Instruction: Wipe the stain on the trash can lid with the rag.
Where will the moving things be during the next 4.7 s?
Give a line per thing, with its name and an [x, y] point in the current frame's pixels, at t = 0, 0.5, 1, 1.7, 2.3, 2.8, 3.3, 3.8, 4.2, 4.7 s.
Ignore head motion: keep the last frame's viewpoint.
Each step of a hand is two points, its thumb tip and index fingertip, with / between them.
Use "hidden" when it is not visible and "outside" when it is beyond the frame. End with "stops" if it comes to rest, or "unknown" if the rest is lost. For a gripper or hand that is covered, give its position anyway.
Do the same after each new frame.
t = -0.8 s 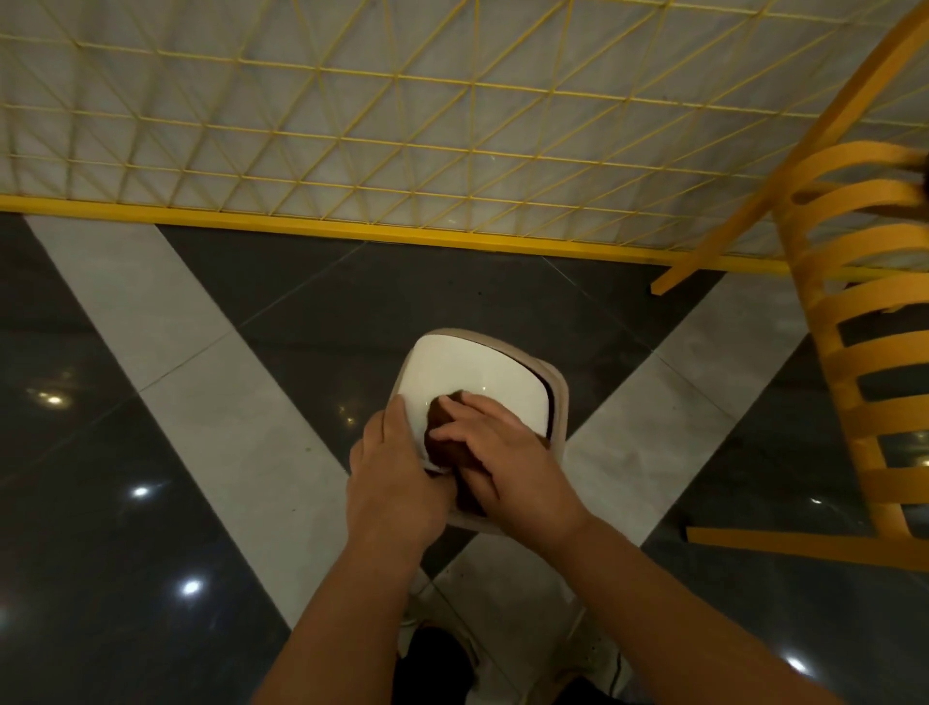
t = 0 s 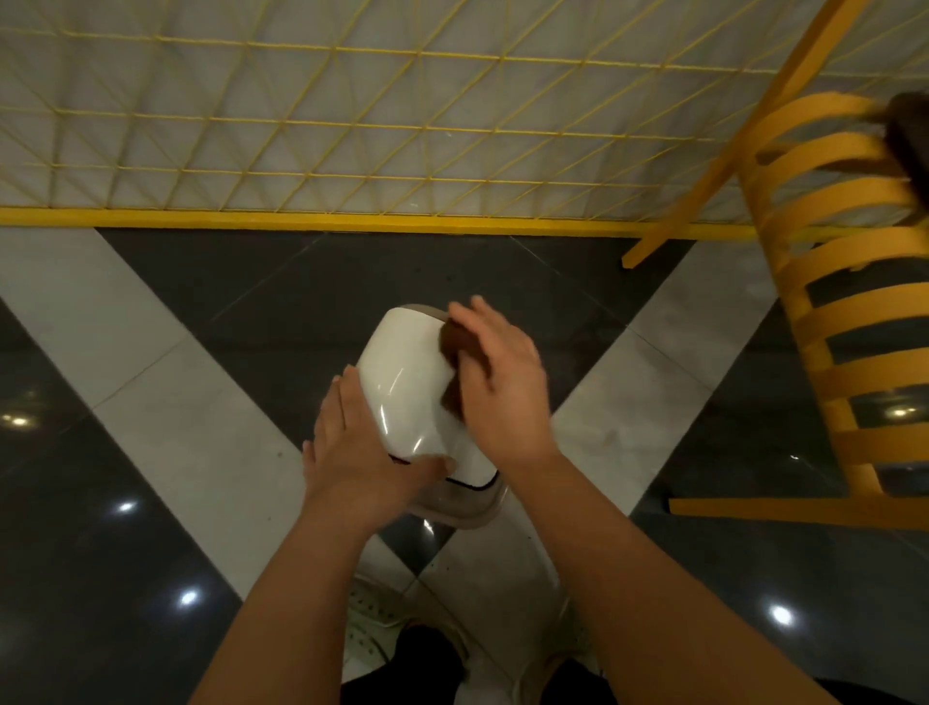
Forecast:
brown rag: [457, 363] [523, 472] [574, 420] [531, 484] [517, 334] [559, 490] [583, 444] [551, 429] [544, 429] [540, 426]
small trash can with white swing lid: [428, 407] [437, 398] [415, 392] [434, 416] [442, 420] [462, 422] stops
left hand: [453, 460]/[352, 359] [452, 444]/[353, 353] [413, 436]/[298, 320] [413, 371]/[360, 324] [422, 374]/[370, 326] [448, 373]/[409, 315] [364, 350]/[339, 330] [362, 384]/[401, 389] [370, 376]/[416, 387] [370, 375]/[421, 377]
right hand: [470, 352]/[456, 305] [528, 477]/[514, 435] [592, 403]/[586, 371] [535, 462]/[531, 430] [517, 326]/[508, 312] [559, 453]/[546, 437] [596, 405]/[596, 382] [561, 391]/[561, 358] stops

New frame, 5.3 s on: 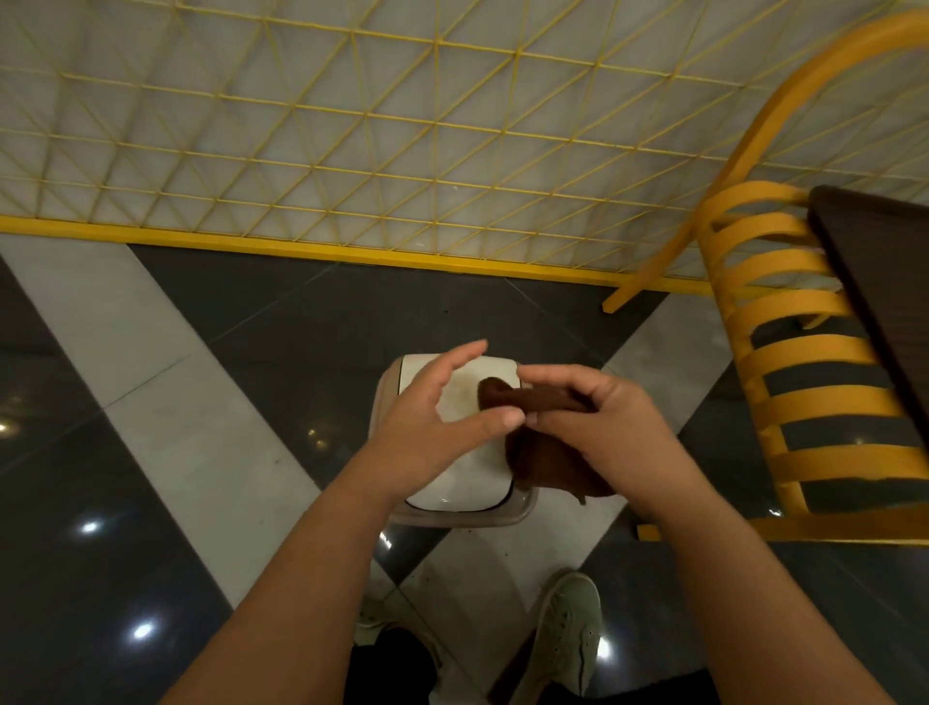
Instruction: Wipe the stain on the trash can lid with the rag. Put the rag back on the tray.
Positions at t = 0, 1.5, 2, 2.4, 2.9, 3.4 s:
brown rag: [549, 440] [646, 315] [793, 255] [848, 291] outside outside
left hand: [519, 407]/[493, 334] [604, 296]/[605, 246] [726, 190]/[750, 194] [818, 262]/[755, 197] outside outside
right hand: [526, 410]/[514, 368] [690, 291]/[741, 263] [925, 197]/[867, 210] [917, 268]/[923, 244] outside outside

